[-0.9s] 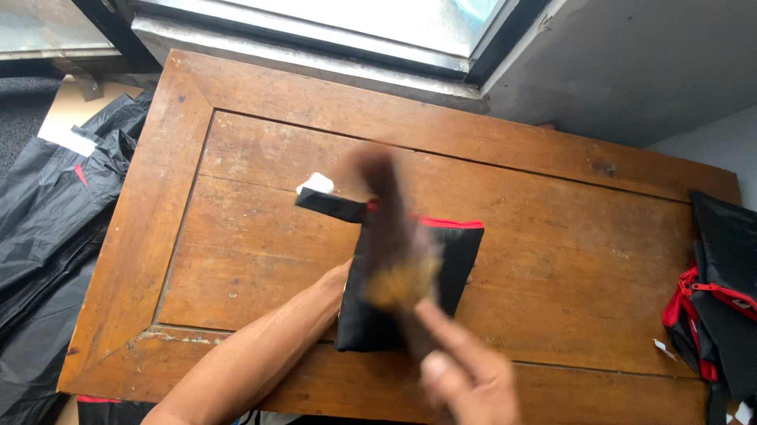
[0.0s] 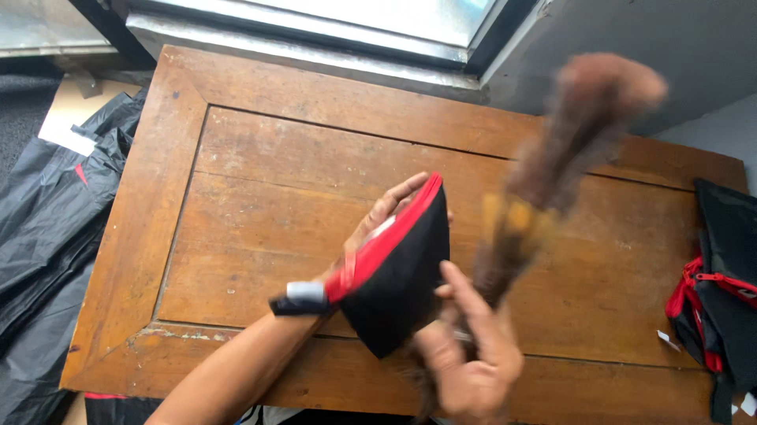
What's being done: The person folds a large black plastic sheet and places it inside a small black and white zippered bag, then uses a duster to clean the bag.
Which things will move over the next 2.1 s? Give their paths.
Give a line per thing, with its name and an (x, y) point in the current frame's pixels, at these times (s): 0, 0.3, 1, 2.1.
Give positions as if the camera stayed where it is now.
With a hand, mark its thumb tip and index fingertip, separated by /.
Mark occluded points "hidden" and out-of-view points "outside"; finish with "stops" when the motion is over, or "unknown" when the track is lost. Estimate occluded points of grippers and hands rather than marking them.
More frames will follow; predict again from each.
small black pouch with red zipper: (396, 269) (364, 321) (396, 229) (348, 248)
brown feather duster: (523, 218) (437, 213) (549, 194) (519, 188)
left hand: (366, 233)/(425, 177) (398, 232)/(414, 228) (344, 191)/(342, 174) (446, 252)/(441, 251)
right hand: (434, 331)/(449, 273) (354, 349)/(370, 303) (456, 275)/(478, 251) (462, 282)/(472, 256)

